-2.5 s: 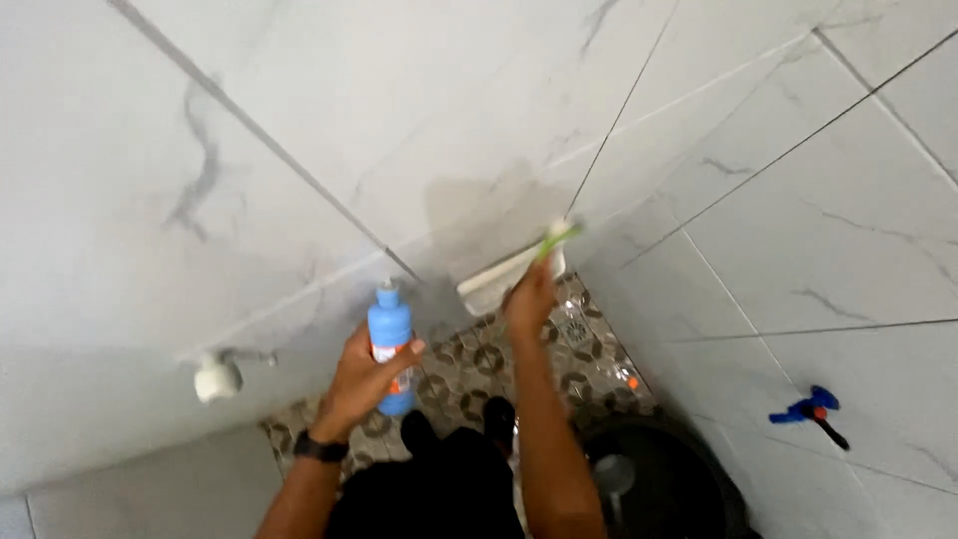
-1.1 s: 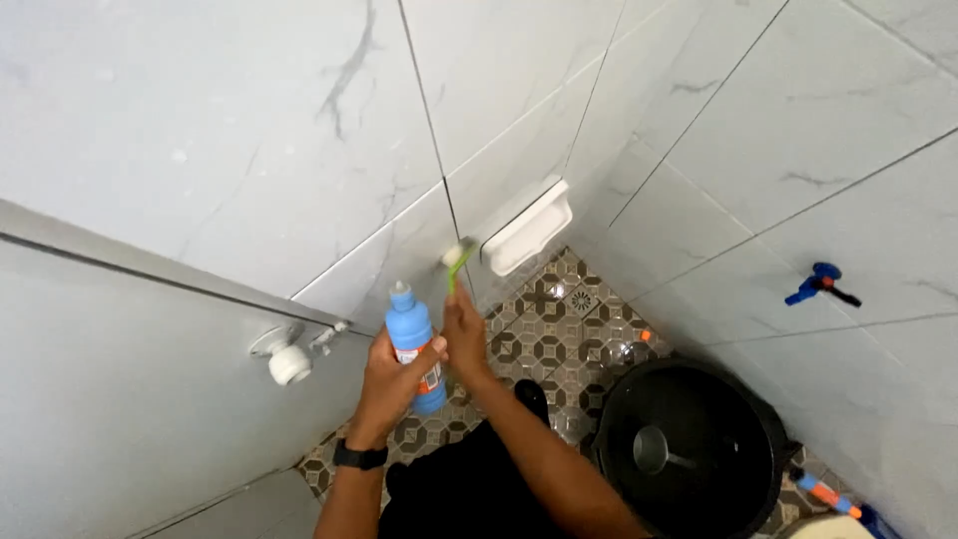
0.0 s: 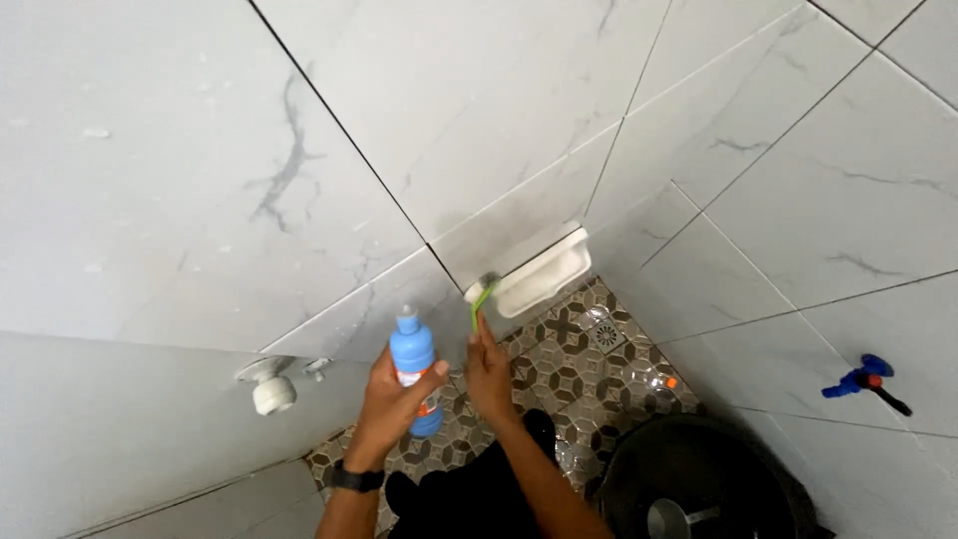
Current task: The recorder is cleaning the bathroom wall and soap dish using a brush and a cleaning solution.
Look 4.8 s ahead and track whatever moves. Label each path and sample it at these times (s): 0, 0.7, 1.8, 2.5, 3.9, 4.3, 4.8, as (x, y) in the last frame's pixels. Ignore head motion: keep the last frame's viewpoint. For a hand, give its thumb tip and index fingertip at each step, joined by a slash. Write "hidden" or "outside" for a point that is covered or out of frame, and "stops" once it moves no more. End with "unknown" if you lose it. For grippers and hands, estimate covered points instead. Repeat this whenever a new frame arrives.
blue cleaner bottle with orange label: (416, 371) (419, 367) (412, 364) (398, 385) (410, 388) (429, 368) (446, 325)
green scrub brush: (476, 320) (504, 287) (466, 316) (498, 305) (537, 274) (482, 311) (512, 287)
left hand: (443, 366)/(431, 353) (446, 362)/(435, 345) (443, 360)/(428, 346) (427, 382)/(412, 365) (438, 377)/(424, 367) (457, 361)/(443, 352) (479, 321)/(461, 304)
right hand: (481, 330)/(494, 298) (499, 295)/(513, 269) (471, 332)/(477, 301) (488, 323)/(496, 306) (534, 277)/(543, 259) (487, 326)/(495, 302) (518, 295)/(527, 276)

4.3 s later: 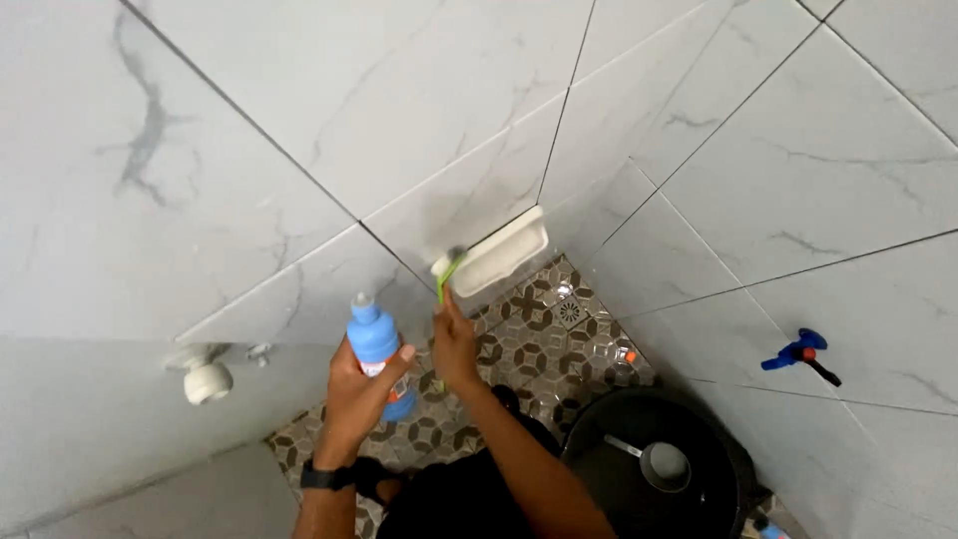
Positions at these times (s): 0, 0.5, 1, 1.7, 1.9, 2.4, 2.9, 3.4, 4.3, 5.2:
blue cleaner bottle with orange label: (380, 358) (393, 314) (417, 317) (407, 324) (396, 327) (393, 328) (406, 327) (411, 319) (441, 312) (483, 283)
green scrub brush: (442, 295) (471, 270) (510, 242) (451, 296) (494, 263) (453, 289) (455, 292) (453, 283) (558, 195) (422, 283)
left hand: (409, 350)/(395, 341) (427, 308)/(409, 292) (449, 312)/(432, 294) (434, 314)/(420, 300) (426, 319)/(409, 303) (420, 318)/(408, 307) (433, 315)/(422, 302) (437, 310)/(427, 300) (471, 305)/(458, 294) (474, 255)/(488, 251)
right hand: (447, 311)/(455, 286) (476, 278)/(486, 258) (505, 241)/(516, 221) (441, 316)/(450, 289) (482, 281)/(489, 266) (449, 305)/(458, 285) (453, 301)/(459, 269) (441, 304)/(455, 273) (549, 200)/(565, 180) (471, 301)/(462, 283)

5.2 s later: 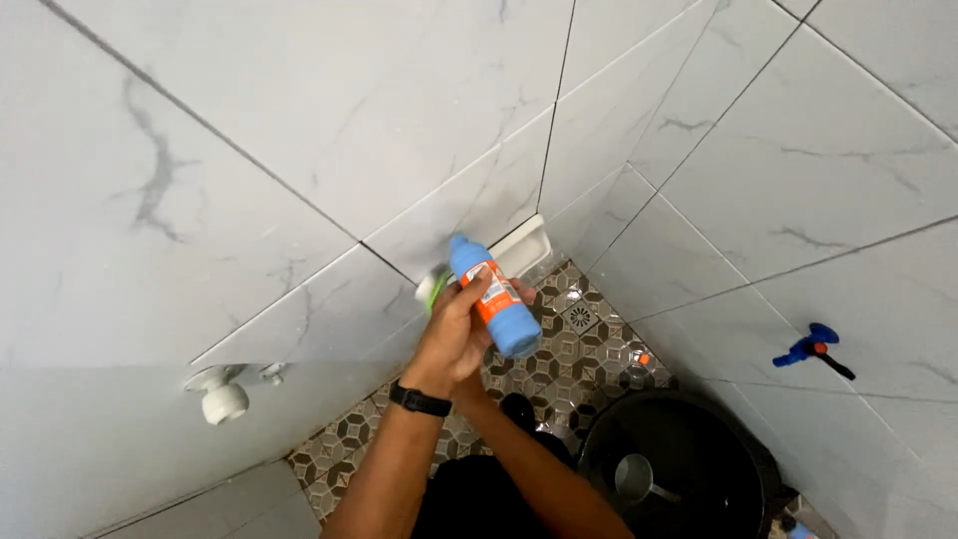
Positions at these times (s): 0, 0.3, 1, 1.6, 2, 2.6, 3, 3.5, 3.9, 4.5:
blue cleaner bottle with orange label: (493, 296) (457, 348) (376, 373) (372, 386) (362, 390) (362, 389) (369, 394) (382, 384) stops
green scrub brush: (436, 299) (513, 252) (456, 312) (424, 346) (448, 333) (461, 325) (457, 338) (456, 330) (457, 324) (477, 320)
left hand: (483, 270)/(496, 266) (445, 321)/(468, 316) (393, 378)/(385, 348) (390, 390)/(380, 359) (379, 395)/(369, 362) (379, 394)/(370, 363) (386, 401)/(380, 368) (398, 395)/(390, 358) (401, 399)/(392, 363) (401, 395)/(384, 364)
right hand: (484, 316)/(475, 298) (507, 316)/(493, 306) (441, 327)/(455, 305) (435, 331)/(420, 325) (444, 313)/(453, 341) (461, 313)/(459, 327) (454, 314)/(446, 321) (446, 309)/(446, 319) (444, 315)/(450, 316) (466, 320)/(460, 317)

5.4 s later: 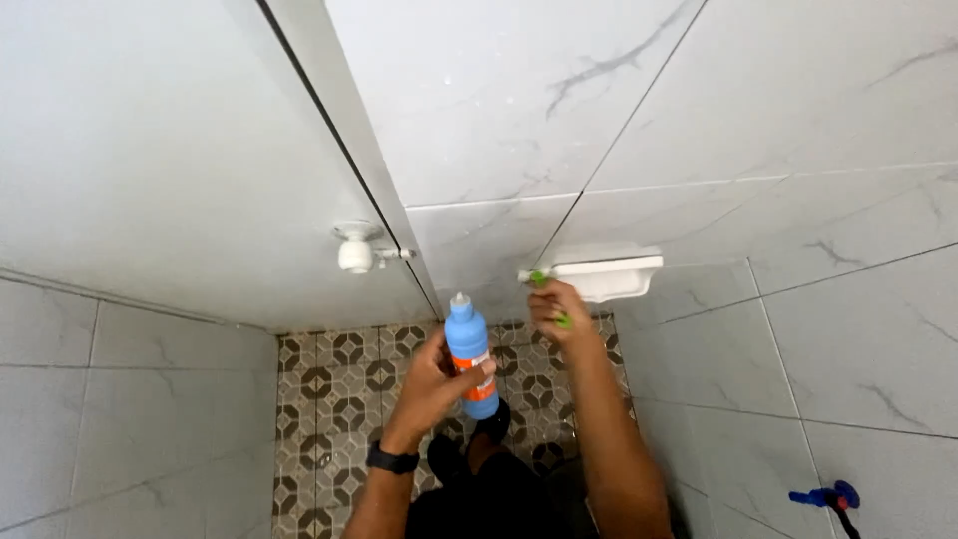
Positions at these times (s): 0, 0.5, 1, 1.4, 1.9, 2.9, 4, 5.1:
blue cleaner bottle with orange label: (470, 356) (477, 354) (522, 312) (527, 307) (514, 309) (500, 305) (504, 298) (505, 293)
green scrub brush: (548, 295) (531, 296) (546, 300) (594, 285) (620, 293) (547, 303) (675, 244) (676, 240)
left hand: (490, 366)/(480, 335) (496, 361)/(485, 332) (542, 316)/(525, 292) (549, 308)/(531, 284) (533, 311)/(517, 283) (519, 313)/(506, 283) (521, 303)/(511, 272) (533, 303)/(512, 271)
right hand: (539, 288)/(539, 284) (520, 288)/(533, 290) (532, 291)/(530, 292) (581, 276)/(564, 267) (636, 279)/(585, 273) (548, 307)/(539, 318) (682, 253)/(696, 232) (695, 243)/(672, 229)

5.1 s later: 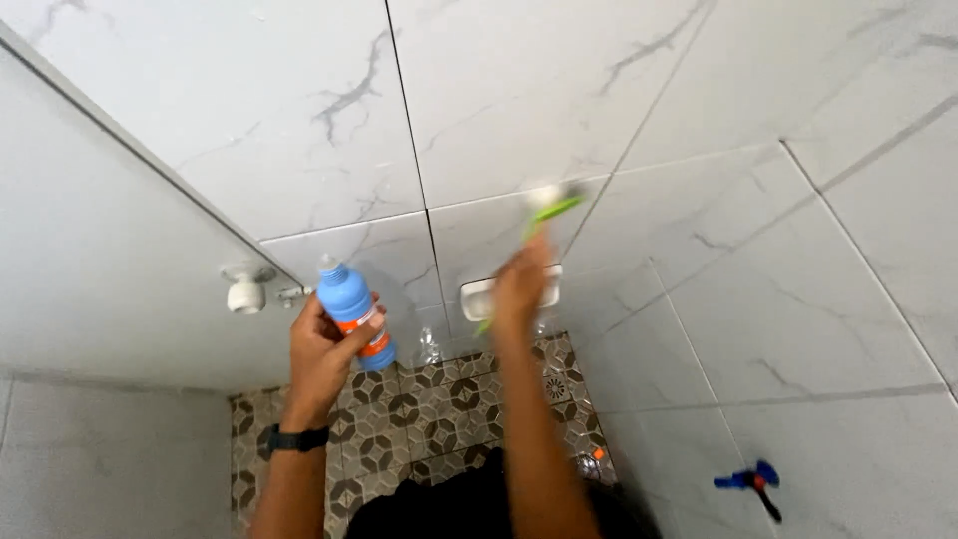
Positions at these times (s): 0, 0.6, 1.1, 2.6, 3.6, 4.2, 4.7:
blue cleaner bottle with orange label: (355, 313) (383, 307) (354, 279) (321, 279) (352, 265) (359, 254) (363, 259)
green scrub brush: (528, 244) (530, 243) (560, 236) (478, 255) (446, 286) (430, 293) (504, 263)
left hand: (381, 319)/(363, 292) (410, 309)/(387, 282) (378, 286)/(365, 258) (344, 301)/(335, 261) (381, 281)/(356, 238) (389, 273)/(360, 228) (390, 279)/(366, 234)
right hand: (539, 244)/(528, 235) (547, 243)/(532, 239) (574, 224)/(557, 225) (471, 257)/(492, 227) (456, 279)/(467, 258) (433, 295)/(442, 276) (506, 268)/(513, 251)

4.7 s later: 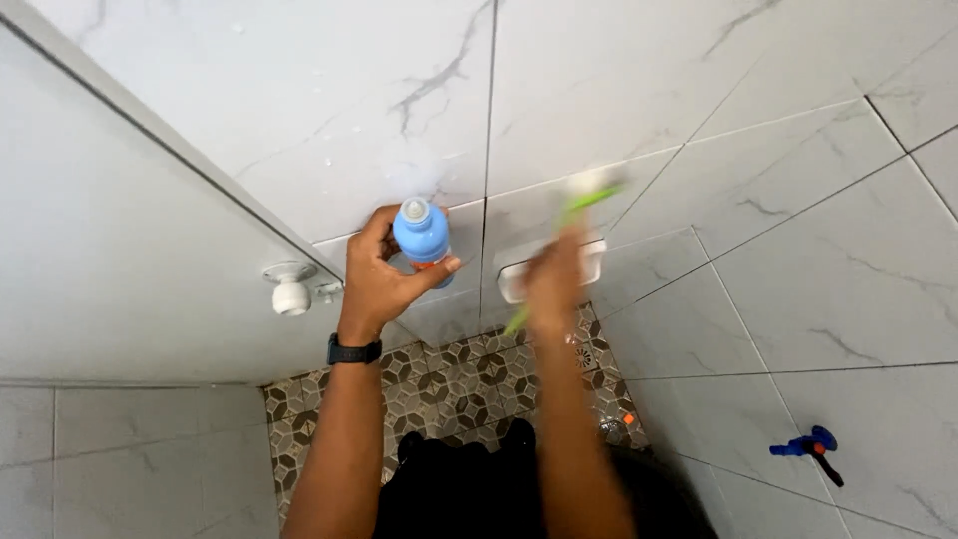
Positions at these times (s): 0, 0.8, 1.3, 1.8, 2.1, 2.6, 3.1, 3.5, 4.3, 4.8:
blue cleaner bottle with orange label: (424, 243) (414, 251) (418, 257) (408, 254) (403, 260) (399, 270) (380, 271) (376, 262) (373, 276) (387, 262)
green scrub brush: (560, 240) (505, 261) (463, 283) (458, 283) (623, 219) (600, 243) (575, 242) (474, 293) (507, 232) (502, 262)
left hand: (453, 263)/(425, 215) (443, 266)/(423, 230) (447, 268)/(423, 234) (437, 267)/(416, 235) (431, 273)/(410, 240) (429, 283)/(405, 245) (413, 280)/(384, 247) (409, 268)/(380, 236) (406, 285)/(376, 249) (422, 276)/(392, 233)
right hand: (564, 245)/(568, 226) (490, 276)/(494, 272) (458, 281)/(471, 254) (483, 272)/(478, 271) (628, 209)/(596, 218) (608, 230)/(580, 234) (553, 247)/(567, 230) (474, 293)/(495, 258) (497, 246)/(510, 214) (495, 280)/(500, 255)

